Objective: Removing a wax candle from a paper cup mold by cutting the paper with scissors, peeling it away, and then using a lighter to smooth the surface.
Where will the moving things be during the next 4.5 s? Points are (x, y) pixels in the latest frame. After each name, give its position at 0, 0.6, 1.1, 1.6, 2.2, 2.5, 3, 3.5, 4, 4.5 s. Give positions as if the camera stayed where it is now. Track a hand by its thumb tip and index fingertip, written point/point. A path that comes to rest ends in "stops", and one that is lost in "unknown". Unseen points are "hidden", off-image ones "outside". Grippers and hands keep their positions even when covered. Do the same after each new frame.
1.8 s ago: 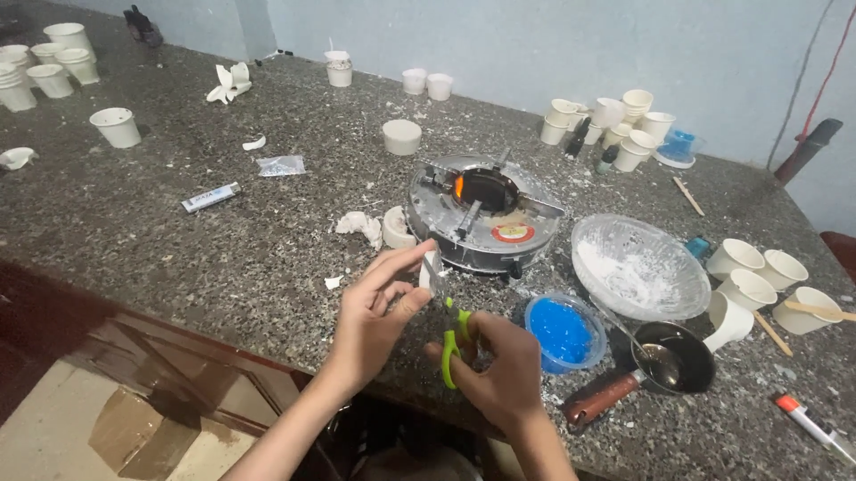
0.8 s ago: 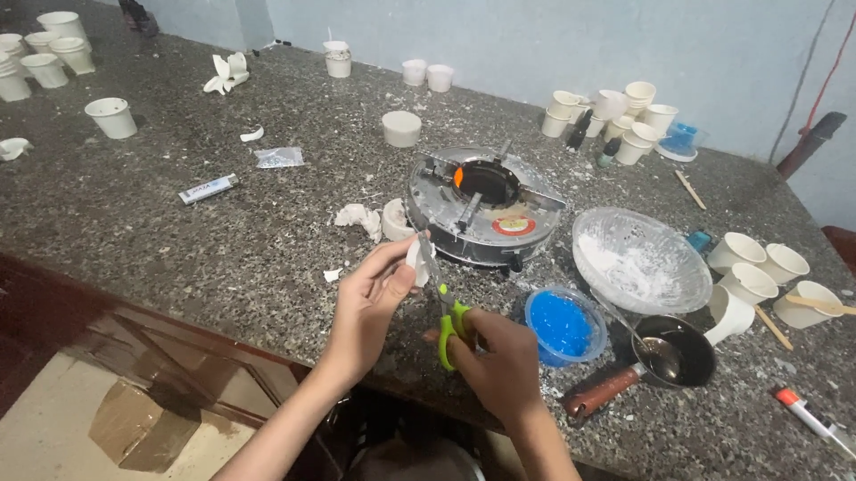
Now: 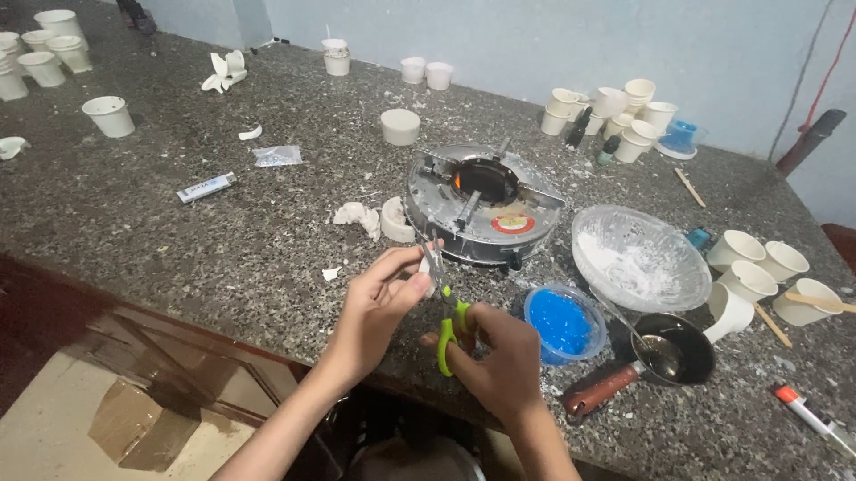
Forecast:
small round white wax candle: (428, 269) (410, 256) (407, 254) (416, 257) (404, 246) (408, 253) (402, 250) (399, 256) (397, 267) (393, 261)
left hand: (427, 277)/(438, 248) (409, 262)/(421, 232) (405, 261)/(417, 231) (420, 269)/(424, 230) (386, 249)/(409, 220) (391, 252)/(416, 230) (388, 249)/(409, 224) (384, 246)/(411, 230) (387, 247)/(414, 232) (381, 245)/(410, 248)

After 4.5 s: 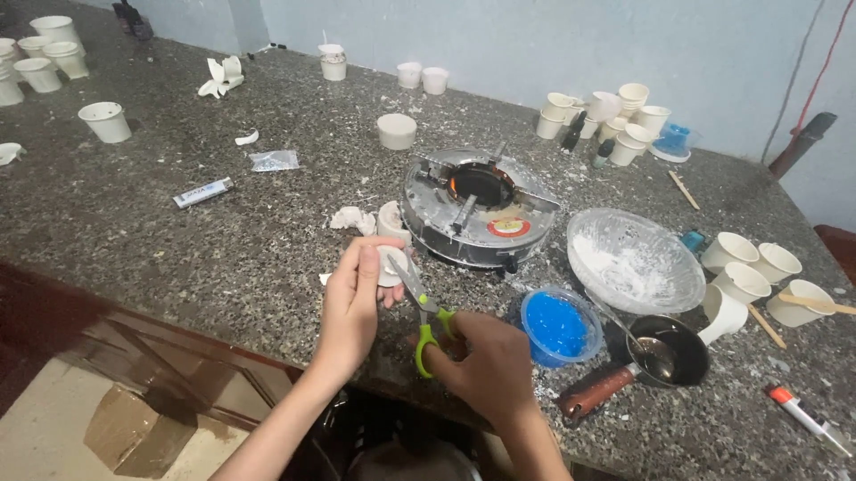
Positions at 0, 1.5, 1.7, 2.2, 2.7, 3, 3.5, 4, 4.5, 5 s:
small round white wax candle: (388, 266) (383, 264) (390, 272) (385, 267) (404, 247) (408, 258) (404, 254) (400, 259) (399, 269) (401, 271)
green-handled scissors: (431, 314) (427, 311) (428, 312) (428, 312) (443, 301) (442, 307) (442, 305) (436, 310) stops
left hand: (376, 250)/(405, 253) (370, 250)/(396, 233) (375, 251)/(408, 239) (372, 249)/(401, 233) (416, 274)/(398, 223) (419, 285)/(408, 234) (412, 281)/(397, 225) (392, 263)/(403, 228) (384, 264)/(406, 242) (386, 274)/(404, 238)
right hand: (428, 344)/(460, 354) (433, 339)/(462, 356) (430, 341)/(461, 356) (429, 337)/(461, 356) (432, 324)/(467, 352) (429, 333)/(467, 357) (434, 330)/(463, 354) (428, 336)/(463, 356) (431, 343)/(466, 362) (428, 343)/(468, 365)

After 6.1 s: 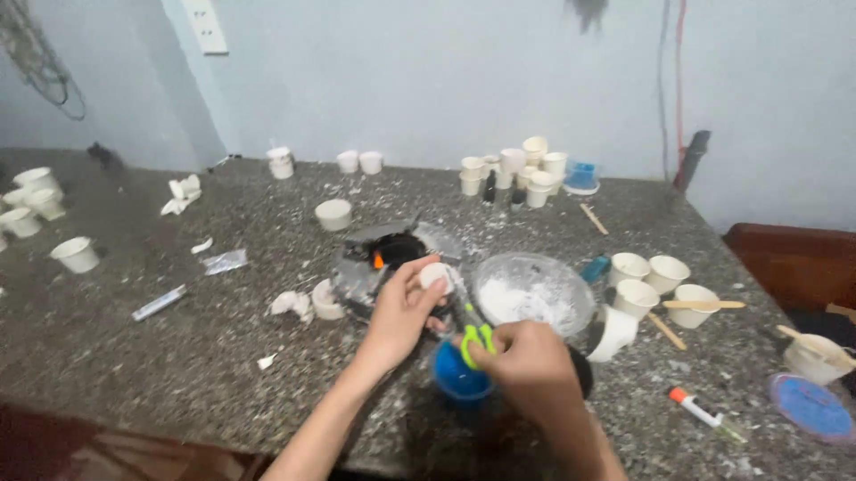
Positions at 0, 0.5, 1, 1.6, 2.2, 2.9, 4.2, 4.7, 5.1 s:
small round white wax candle: (435, 278) (493, 255) (502, 263) (493, 261) (495, 274) (493, 276) (494, 276) (500, 266) (500, 260)
green-handled scissors: (472, 322) (537, 300) (536, 305) (538, 306) (538, 312) (539, 313) (539, 311) (542, 307) (546, 306)
left hand: (441, 286)/(437, 260) (486, 268)/(489, 236) (494, 270)/(502, 244) (484, 264)/(490, 239) (488, 264)/(505, 255) (486, 262)/(504, 260) (487, 256)/(507, 256) (512, 287)/(502, 249) (508, 272)/(501, 239)
right hand: (464, 344)/(515, 364) (538, 321)/(571, 341) (527, 327)/(583, 343) (534, 329)/(583, 346) (532, 332)/(585, 347) (538, 333)/(589, 349) (535, 335)/(588, 351) (541, 331)/(592, 349) (541, 329)/(592, 346)

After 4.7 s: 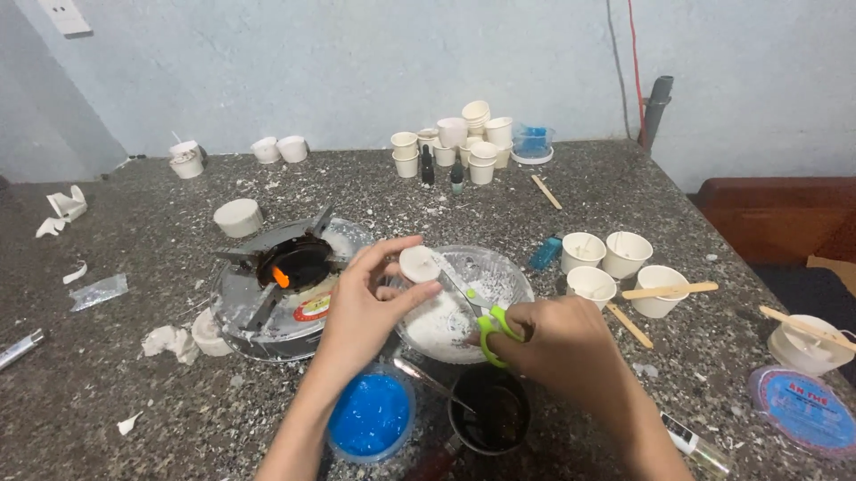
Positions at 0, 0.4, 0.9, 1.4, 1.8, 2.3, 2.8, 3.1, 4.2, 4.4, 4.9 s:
left hand: (434, 289)/(422, 241) (419, 273)/(418, 230) (423, 276)/(434, 240) (416, 273)/(427, 236) (416, 275)/(429, 234) (426, 276)/(420, 224) stops
right hand: (483, 335)/(541, 354) (479, 335)/(540, 352) (471, 345)/(540, 352) (472, 345)/(543, 352) (472, 346)/(536, 354) (480, 339)/(539, 351) (469, 345)/(535, 357) (463, 353)/(530, 359) (462, 350)/(519, 360) (472, 339)/(523, 357) (467, 347)/(528, 355)

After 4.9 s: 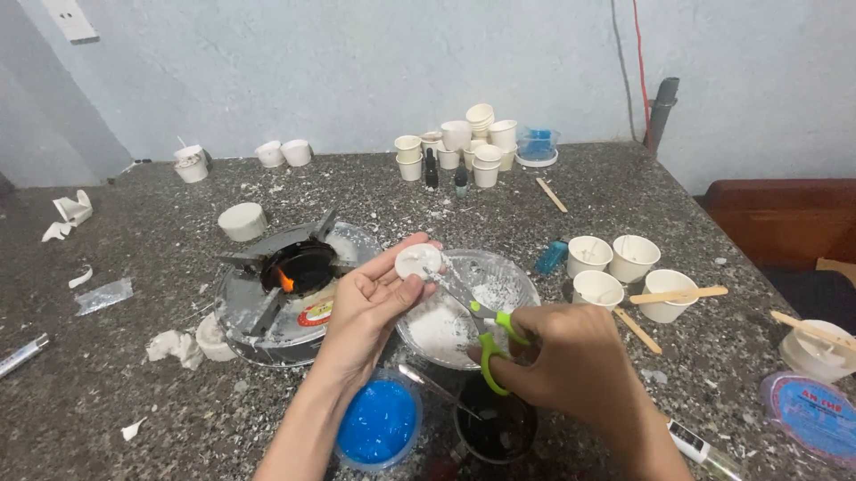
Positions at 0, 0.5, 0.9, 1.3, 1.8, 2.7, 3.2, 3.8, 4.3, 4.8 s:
small round white wax candle: (419, 262) (412, 260) (411, 260) (417, 261) (411, 258) (416, 260) (421, 262) (411, 258) (406, 256) (403, 255)
left hand: (427, 285)/(422, 234) (420, 281)/(417, 235) (418, 278)/(416, 235) (425, 283)/(420, 236) (423, 280)/(411, 230) (419, 276)/(417, 232) (421, 275)/(423, 235) (399, 260)/(418, 233) (395, 258)/(416, 235) (387, 256)/(412, 234)
right hand: (472, 353)/(534, 361) (474, 352)/(540, 368) (487, 343)/(538, 365) (471, 359)/(528, 366) (476, 356)/(526, 373) (471, 354)/(533, 360) (484, 335)/(536, 360) (464, 354)/(524, 364) (467, 355)/(524, 368) (473, 350)/(527, 361)

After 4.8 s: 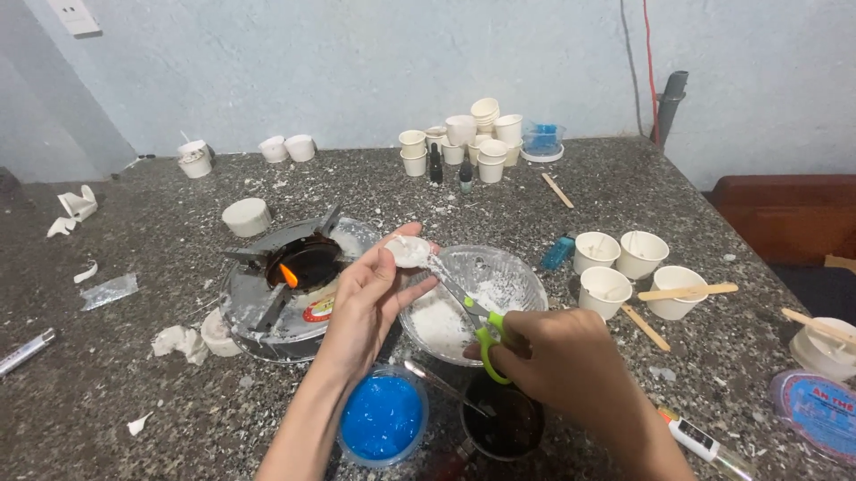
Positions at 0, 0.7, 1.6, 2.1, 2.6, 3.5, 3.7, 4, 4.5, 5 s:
small round white wax candle: (408, 251) (412, 251) (416, 256) (414, 256) (418, 257) (413, 254) (415, 257) (424, 260) stops
left hand: (393, 252)/(417, 230) (399, 253)/(419, 224) (407, 262)/(425, 230) (401, 259)/(425, 231) (401, 256)/(425, 234) (416, 267)/(422, 234) (423, 272)/(430, 235) (421, 272)/(434, 236) (426, 276)/(441, 240) (432, 281)/(438, 238)

